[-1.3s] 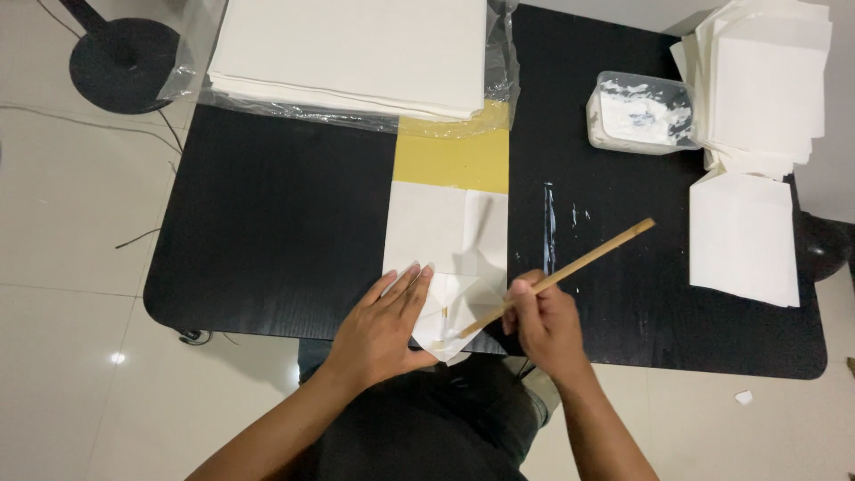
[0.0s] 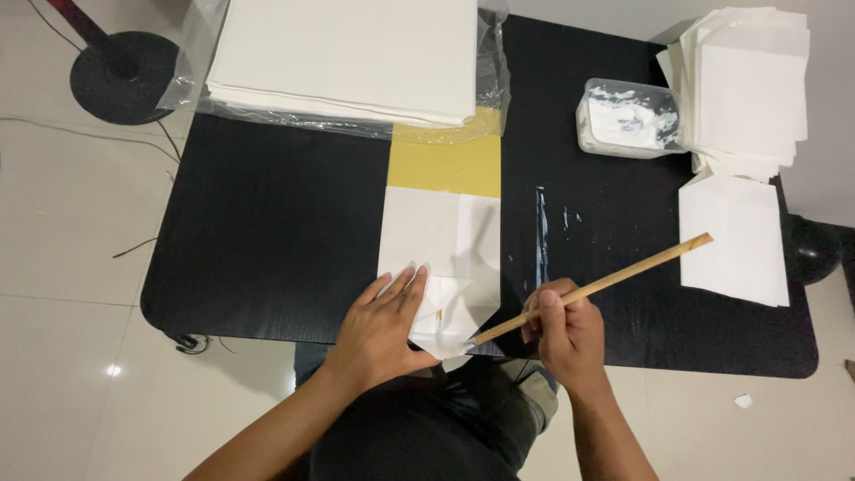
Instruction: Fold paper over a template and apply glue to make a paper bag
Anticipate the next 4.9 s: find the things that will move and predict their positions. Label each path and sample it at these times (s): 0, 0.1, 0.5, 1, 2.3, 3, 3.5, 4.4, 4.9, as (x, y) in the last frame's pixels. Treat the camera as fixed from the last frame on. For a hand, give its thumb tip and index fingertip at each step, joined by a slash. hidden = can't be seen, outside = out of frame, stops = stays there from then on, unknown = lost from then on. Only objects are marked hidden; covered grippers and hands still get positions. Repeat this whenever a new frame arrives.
wooden glue stick: (590, 289) (580, 293) (577, 295) (752, 198) (684, 165) stops
white folded paper bag: (440, 267) (439, 268) (439, 268) (442, 265) (427, 263) (436, 288) (436, 287) (371, 349) (331, 356)
yellow cardboard template: (445, 160) (445, 160) (445, 160) (445, 160) (445, 160) (459, 174) (464, 193) (415, 275) (386, 302)
left hand: (446, 356)/(426, 270) (444, 354)/(424, 267) (444, 352)/(424, 267) (444, 348)/(433, 266) (419, 322)/(432, 312) (423, 370)/(436, 339) (419, 363)/(434, 340) (376, 361)/(371, 363) (329, 362)/(322, 370)
right hand: (550, 286)/(531, 312) (537, 292)/(521, 314) (532, 293)/(517, 320) (717, 172)/(714, 167) (544, 287)/(569, 256) (474, 132)/(504, 119) (505, 186)/(530, 172) (384, 319)/(445, 242) (415, 281)/(466, 244)

